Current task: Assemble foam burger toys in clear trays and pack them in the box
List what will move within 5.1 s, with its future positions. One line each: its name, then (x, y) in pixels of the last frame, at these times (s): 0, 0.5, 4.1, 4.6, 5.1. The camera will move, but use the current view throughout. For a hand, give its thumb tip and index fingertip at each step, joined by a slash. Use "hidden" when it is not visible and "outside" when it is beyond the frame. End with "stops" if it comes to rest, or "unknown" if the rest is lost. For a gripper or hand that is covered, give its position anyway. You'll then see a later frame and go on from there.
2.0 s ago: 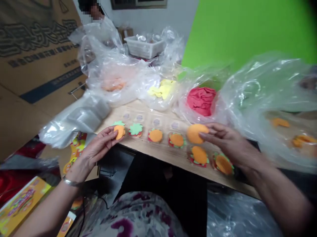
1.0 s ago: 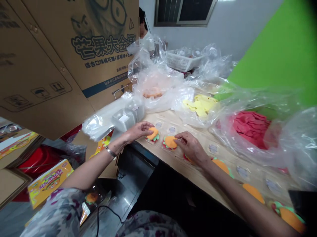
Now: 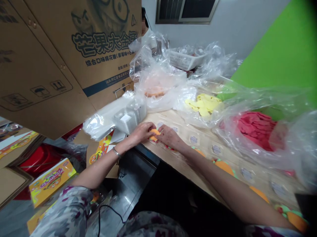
right hand: (156, 136)/(159, 133) (164, 133)/(163, 133) unknown

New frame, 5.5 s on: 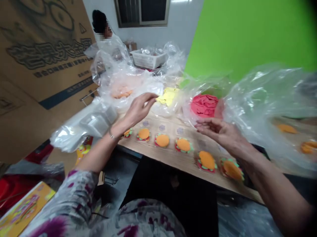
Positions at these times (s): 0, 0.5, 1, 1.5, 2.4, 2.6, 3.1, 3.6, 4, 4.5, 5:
foam burger in clear clamshell tray: (232, 170) (232, 170) (232, 170) (232, 170) (221, 196) (219, 196) (220, 198) (222, 201) (219, 205) (217, 199) (205, 226)
left hand: (156, 102)/(159, 99) (114, 137)/(113, 132) (143, 162)/(145, 154) (214, 194)/(214, 191) (213, 178)/(236, 196) (212, 178)/(234, 196) (212, 179)/(234, 197) (218, 189)/(234, 203) (210, 182)/(237, 210) (208, 179)/(233, 202) outside/(208, 223)
right hand: (197, 128)/(196, 124) (135, 122)/(132, 121) (224, 153)/(224, 159) (250, 181)/(242, 190) (236, 204)/(235, 199) (230, 200)/(232, 200) (232, 198)/(240, 203) (255, 198)/(258, 196) (254, 198)/(259, 186) outside/(228, 214) (218, 223)/(216, 220)

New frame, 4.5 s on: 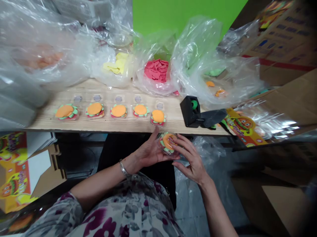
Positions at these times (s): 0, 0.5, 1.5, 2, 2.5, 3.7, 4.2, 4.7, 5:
foam burger in clear clamshell tray: (168, 143) (165, 165) (162, 181) (157, 186) (162, 181) (160, 179) (156, 178) (157, 182) (160, 155)
left hand: (160, 129)/(176, 139) (168, 171)/(166, 162) (161, 172)/(160, 173) (159, 175)/(155, 175) (160, 174)/(157, 173) (158, 169)/(156, 170) (155, 170)/(153, 170) (156, 171)/(154, 172) (156, 151)/(161, 146)
right hand: (173, 164)/(172, 147) (171, 158)/(171, 157) (168, 174)/(168, 174) (163, 178)/(163, 179) (164, 170)/(165, 172) (165, 172)/(165, 173) (161, 169)/(161, 170) (160, 173)/(161, 174) (169, 154)/(168, 154)

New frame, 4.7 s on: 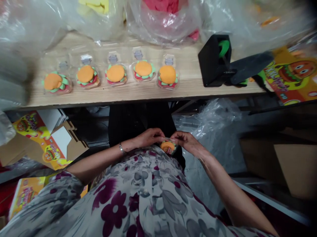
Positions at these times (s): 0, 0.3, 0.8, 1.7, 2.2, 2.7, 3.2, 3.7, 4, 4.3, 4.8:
foam burger in clear clamshell tray: (168, 147) (171, 123) (171, 114) (178, 83) (183, 78) (183, 81) (186, 82) (194, 72) (194, 76) (192, 78) (189, 89)
left hand: (166, 138)/(165, 139) (166, 118)/(171, 113) (168, 108)/(174, 103) (176, 73)/(177, 72) (165, 55)/(189, 63) (167, 60)/(185, 64) (173, 64)/(186, 68) (185, 56)/(198, 58) (187, 59)/(202, 64) (189, 61)/(195, 66) (183, 72)/(198, 83)
right hand: (171, 139)/(172, 141) (181, 120)/(180, 121) (208, 107)/(204, 112) (236, 59)/(234, 64) (227, 64)/(227, 67) (227, 63)/(228, 68) (237, 66)/(231, 74) (226, 83)/(220, 91) (202, 95)/(199, 101) (196, 96)/(195, 105) (192, 101)/(200, 99)

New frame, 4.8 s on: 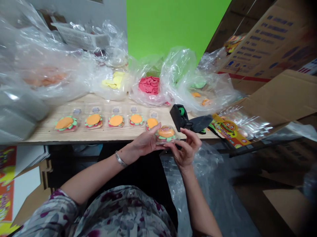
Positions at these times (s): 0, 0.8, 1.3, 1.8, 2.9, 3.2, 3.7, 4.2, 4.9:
foam burger in clear clamshell tray: (166, 134) (181, 138) (249, 110) (241, 111) (237, 113) stops
foam burger in clear clamshell tray: (153, 123) (153, 123) (153, 123) (153, 123) (153, 123) (151, 122) (155, 148) (156, 152) (158, 150)
left hand: (161, 124)/(172, 131) (182, 128)/(184, 128) (189, 135)/(188, 134) (191, 143)/(190, 144) (149, 152)/(152, 152) (143, 139)/(151, 142) (147, 137)/(162, 143) (151, 140)/(163, 145) (150, 137)/(163, 143)
right hand: (168, 143)/(174, 141) (194, 136)/(194, 125) (243, 111)/(249, 106) (236, 111)/(241, 107) (160, 123)/(161, 129) (159, 126)/(160, 128) (169, 145)/(171, 141) (160, 148)/(155, 139) (160, 146)/(159, 133)

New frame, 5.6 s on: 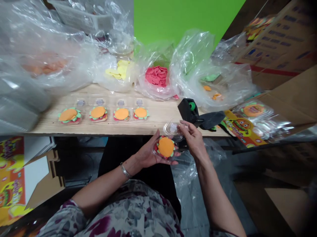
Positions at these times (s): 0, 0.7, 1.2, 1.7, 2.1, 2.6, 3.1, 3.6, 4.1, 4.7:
foam burger in clear clamshell tray: (166, 147) (166, 151) (164, 185) (166, 199) (167, 186) (157, 192) (162, 186) (160, 186) (164, 183) (159, 186)
left hand: (156, 131)/(173, 141) (164, 147)/(172, 150) (166, 190)/(162, 176) (165, 192)/(163, 191) (168, 179)/(163, 178) (162, 183)/(158, 182) (167, 176)/(165, 176) (157, 177)/(154, 177) (164, 170)/(160, 174) (161, 178)/(158, 178)
right hand: (182, 126)/(183, 121) (172, 169)/(169, 158) (169, 174)/(169, 176) (173, 192)/(173, 192) (172, 178)/(171, 177) (165, 186)/(166, 187) (170, 183)/(169, 180) (168, 180)/(168, 179) (171, 180)/(172, 181) (161, 180)/(162, 181)

